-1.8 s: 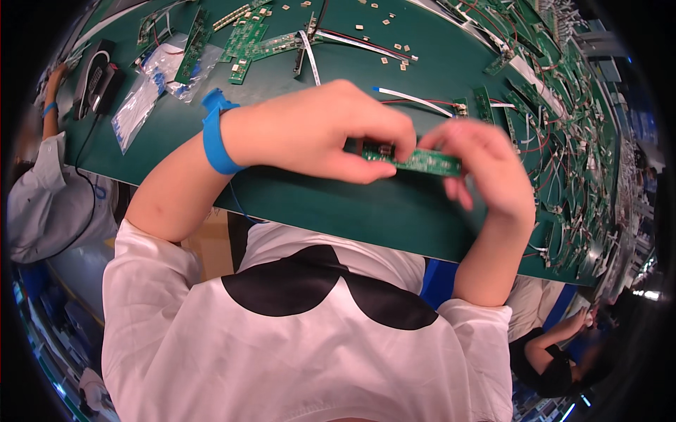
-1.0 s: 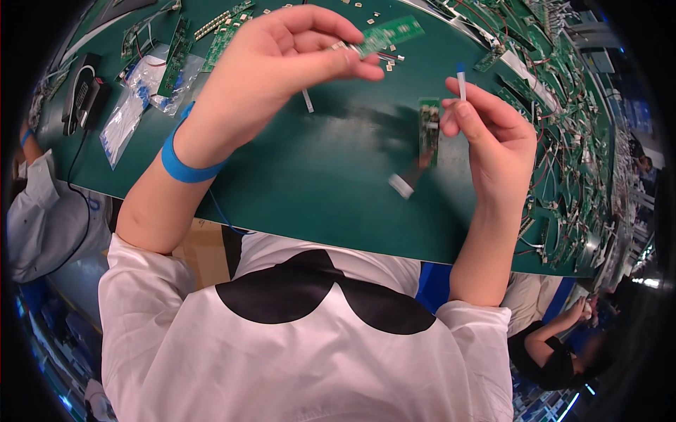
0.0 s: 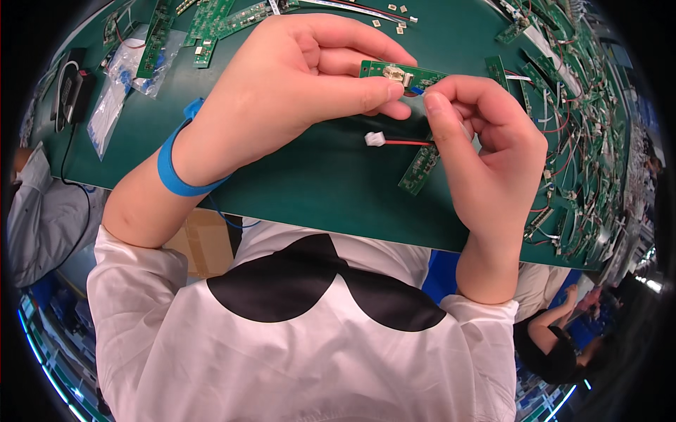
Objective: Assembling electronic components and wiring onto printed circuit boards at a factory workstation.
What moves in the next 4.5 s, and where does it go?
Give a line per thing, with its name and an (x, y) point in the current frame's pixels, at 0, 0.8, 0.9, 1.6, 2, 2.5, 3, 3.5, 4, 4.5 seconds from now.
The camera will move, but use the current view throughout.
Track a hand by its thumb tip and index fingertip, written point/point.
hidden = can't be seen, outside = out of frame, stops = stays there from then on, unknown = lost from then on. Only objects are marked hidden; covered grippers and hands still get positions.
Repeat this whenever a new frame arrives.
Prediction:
green circuit board with white sockets: (416, 78) (413, 85) (413, 85) (413, 91) (411, 90) (409, 92) (408, 94) (404, 91) (422, 95) (424, 94)
green circuit board with ribbon cable and red wire: (423, 165) (431, 172) (431, 173) (431, 179) (430, 183) (432, 175) (428, 184) (428, 170) (426, 169) (435, 181)
left hand: (382, 88)/(399, 65) (384, 96)/(399, 69) stops
right hand: (433, 102)/(434, 92) (430, 98)/(430, 92) (430, 98)/(429, 92) (424, 105)/(434, 105) (422, 102)/(429, 103) (427, 105)/(425, 102) (418, 100)/(424, 101) (418, 93)/(431, 95) (435, 99)/(437, 94) (439, 100)/(437, 94)

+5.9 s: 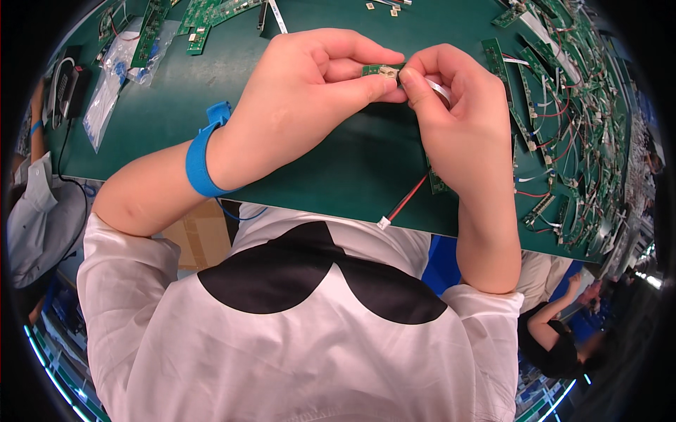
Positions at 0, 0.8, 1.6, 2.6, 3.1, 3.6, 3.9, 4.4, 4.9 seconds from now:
green circuit board with white sockets: (395, 74) (403, 61) (414, 82) (397, 70) (392, 76) (398, 73) (402, 72) (393, 102) (405, 90)
green circuit board with ribbon cable and red wire: (436, 175) (427, 144) (447, 163) (419, 158) (419, 167) (417, 159) (414, 157) (420, 180) (422, 169)
left hand: (379, 82)/(390, 63) (383, 66)/(395, 48) (388, 82)/(402, 64) (386, 70)/(395, 58) (373, 76)/(381, 65) (389, 74)/(403, 60) (387, 81)/(403, 58) (381, 83)/(398, 98) (375, 113)/(390, 82)
right hand: (404, 77)/(411, 78) (421, 80)/(423, 73) (422, 73)/(440, 81) (406, 81)/(431, 104) (387, 88)/(404, 98) (415, 81)/(416, 94) (419, 83)/(417, 93) (418, 95)/(410, 107) (419, 94)/(423, 105)

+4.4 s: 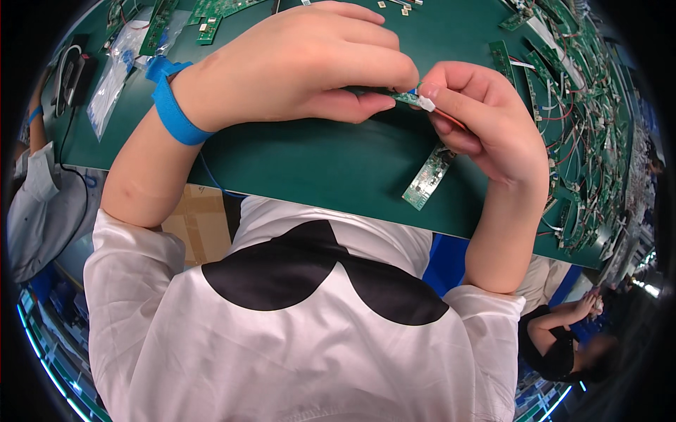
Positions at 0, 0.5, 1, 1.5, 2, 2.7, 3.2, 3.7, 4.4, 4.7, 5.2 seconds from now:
green circuit board with white sockets: (406, 98) (419, 86) (420, 86) (415, 87) (415, 70) (418, 69) (419, 69) (406, 63) (403, 66) (411, 65) (416, 78)
green circuit board with ribbon cable and red wire: (430, 176) (432, 165) (431, 158) (433, 162) (428, 164) (437, 158) (423, 160) (424, 161) (440, 167) (470, 170) (452, 160)
left hand: (395, 79)/(413, 93) (389, 107)/(406, 77) (395, 97)/(405, 55) (393, 101)/(407, 66) (414, 89)/(434, 18) (392, 75)/(412, 57) unknown
right hand: (430, 92)/(422, 104) (432, 91)/(434, 102) (425, 89)/(430, 103) (413, 90)/(421, 98) (419, 73)/(430, 92) (429, 74)/(432, 96) (422, 80)/(427, 101) (412, 72)/(415, 95) (422, 92)/(433, 105) (449, 100)/(456, 109) (443, 89)/(444, 83)

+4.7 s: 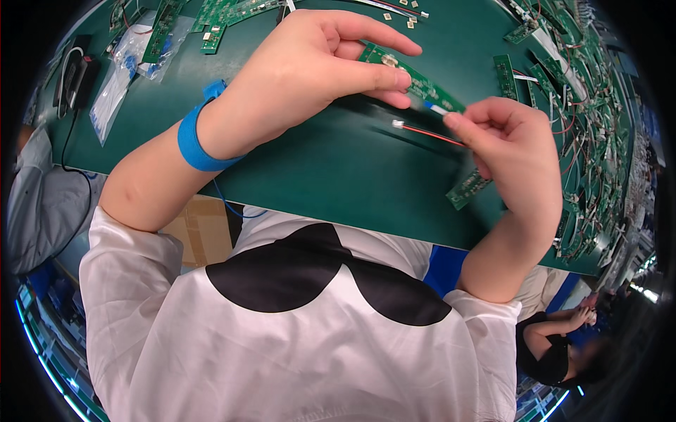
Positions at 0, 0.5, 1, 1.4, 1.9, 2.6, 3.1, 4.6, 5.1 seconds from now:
green circuit board with white sockets: (416, 82) (420, 97) (422, 99) (424, 101) (423, 100) (422, 99) (423, 100) (402, 85) (403, 67)
green circuit board with ribbon cable and red wire: (470, 187) (453, 178) (451, 171) (450, 175) (448, 178) (444, 177) (444, 178) (432, 193) (439, 177)
left hand: (403, 83)/(411, 60) (405, 98)/(418, 86) (405, 106)/(417, 85) (406, 107)/(421, 85) unknown
right hand: (452, 117)/(458, 125) (447, 107)/(448, 101) (445, 105)/(444, 96) (441, 105)/(441, 101) (442, 107)/(442, 106) (439, 102)/(440, 102) (438, 108)/(438, 107) (425, 105)/(428, 99) (448, 99)/(450, 91)

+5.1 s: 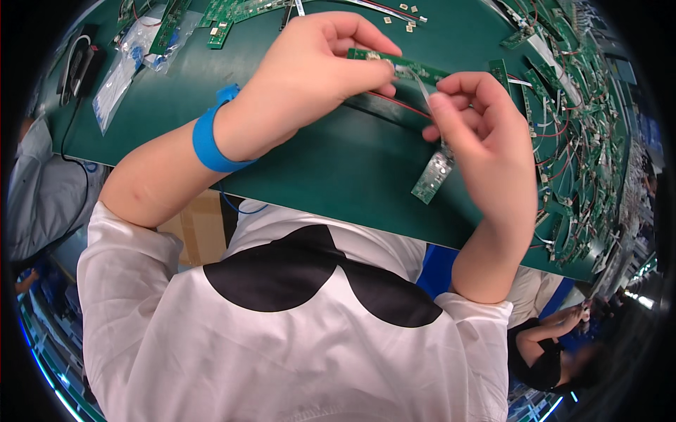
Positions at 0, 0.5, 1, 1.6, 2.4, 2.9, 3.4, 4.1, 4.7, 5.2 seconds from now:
green circuit board with white sockets: (401, 68) (404, 47) (385, 20) (388, 45) (408, 96) (404, 105) (370, 111) (556, 141) (597, 283) (596, 279)
green circuit board with ribbon cable and red wire: (434, 174) (423, 153) (435, 104) (468, 120) (453, 97) (519, 93) (569, 95) (634, 285) (611, 289) (606, 289)
left hand: (391, 71)/(395, 61) (385, 37)/(401, 24) (380, 31)/(400, 7) (381, 52)/(400, 22) (393, 132)/(430, 79) (387, 128)/(424, 82) (382, 133)/(405, 93) (383, 54)/(393, 66) (383, 121)/(405, 107) (381, 121)/(402, 110)
right hand: (444, 99)/(445, 92) (432, 104)/(431, 94) (464, 74)/(459, 71) (533, 90)/(526, 63) (446, 101)/(448, 87) (443, 109)/(447, 89) (424, 121)/(416, 111) (593, 184)/(579, 178) (596, 291)/(593, 282) (601, 299)/(600, 292)

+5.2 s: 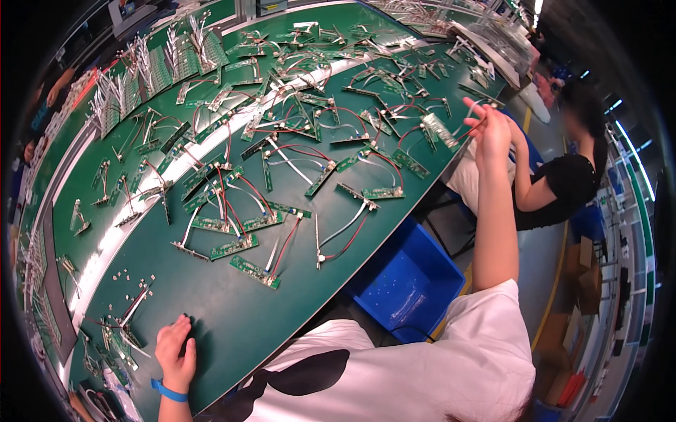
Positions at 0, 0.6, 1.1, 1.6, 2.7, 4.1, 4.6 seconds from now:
green circuit board with white sockets: (438, 130) (468, 91) (449, 108) (449, 108) hidden hidden hidden
green circuit board with ribbon cable and red wire: (477, 95) (477, 73) (469, 79) (457, 88) hidden hidden hidden
wired pair of green circuit boards: (410, 162) (410, 162) (410, 162) (410, 162) (447, 144) (441, 130) (441, 130)
wired pair of green circuit boards: (361, 92) (361, 92) (361, 92) (361, 92) (377, 100) stops
wired pair of green circuit boards: (383, 193) (383, 193) (383, 193) (383, 193) (383, 193) hidden (390, 168)
right hand: (489, 105)/(481, 105) (480, 81)/(483, 83) (461, 101)/(459, 90) (402, 122)/(424, 103) (423, 99)/(432, 84) (344, 184)/(346, 146) (377, 146)/(376, 121)

